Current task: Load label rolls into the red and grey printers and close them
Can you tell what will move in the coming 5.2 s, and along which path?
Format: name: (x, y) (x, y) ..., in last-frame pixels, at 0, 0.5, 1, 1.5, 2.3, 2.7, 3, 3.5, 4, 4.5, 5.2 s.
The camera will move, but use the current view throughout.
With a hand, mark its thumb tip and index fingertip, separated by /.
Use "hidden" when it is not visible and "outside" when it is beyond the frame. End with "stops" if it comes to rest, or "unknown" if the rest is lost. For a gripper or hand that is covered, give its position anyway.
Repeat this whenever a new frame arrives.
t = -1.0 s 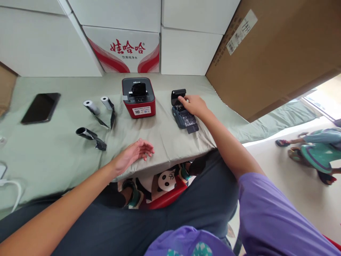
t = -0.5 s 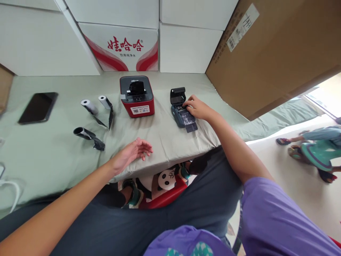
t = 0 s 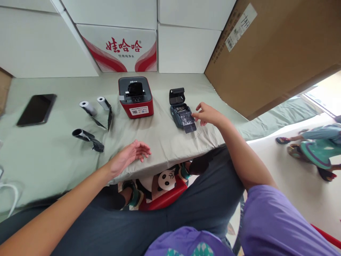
left hand: (140, 139)/(148, 150) (142, 138)/(149, 149) (142, 140)/(148, 149) (144, 140)/(150, 149) (142, 139)/(149, 149) (142, 139)/(149, 149) (143, 141)/(149, 149) (142, 139)/(149, 149) (141, 138)/(148, 147) (141, 138)/(147, 147) (121, 114)/(126, 98)
right hand: (192, 116)/(194, 111) (186, 98)/(184, 83) (183, 102)/(177, 88) (189, 105)/(181, 93) (183, 100)/(175, 90) (181, 98)/(174, 88) (185, 99)/(177, 91) (194, 109)/(183, 106) (189, 114)/(181, 111) (189, 113)/(181, 109) (166, 125)/(160, 116)

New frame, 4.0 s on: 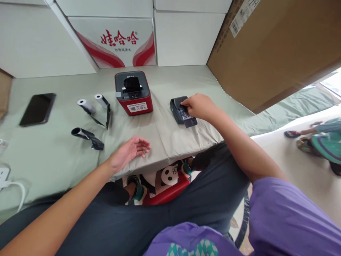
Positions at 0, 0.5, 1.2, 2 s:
left hand: (139, 135)/(148, 144) (139, 135)/(146, 144) (119, 111)/(123, 94) (118, 111)/(122, 95)
right hand: (190, 109)/(181, 106) (190, 108)/(182, 104) (166, 121)/(159, 111) (144, 86)/(137, 77)

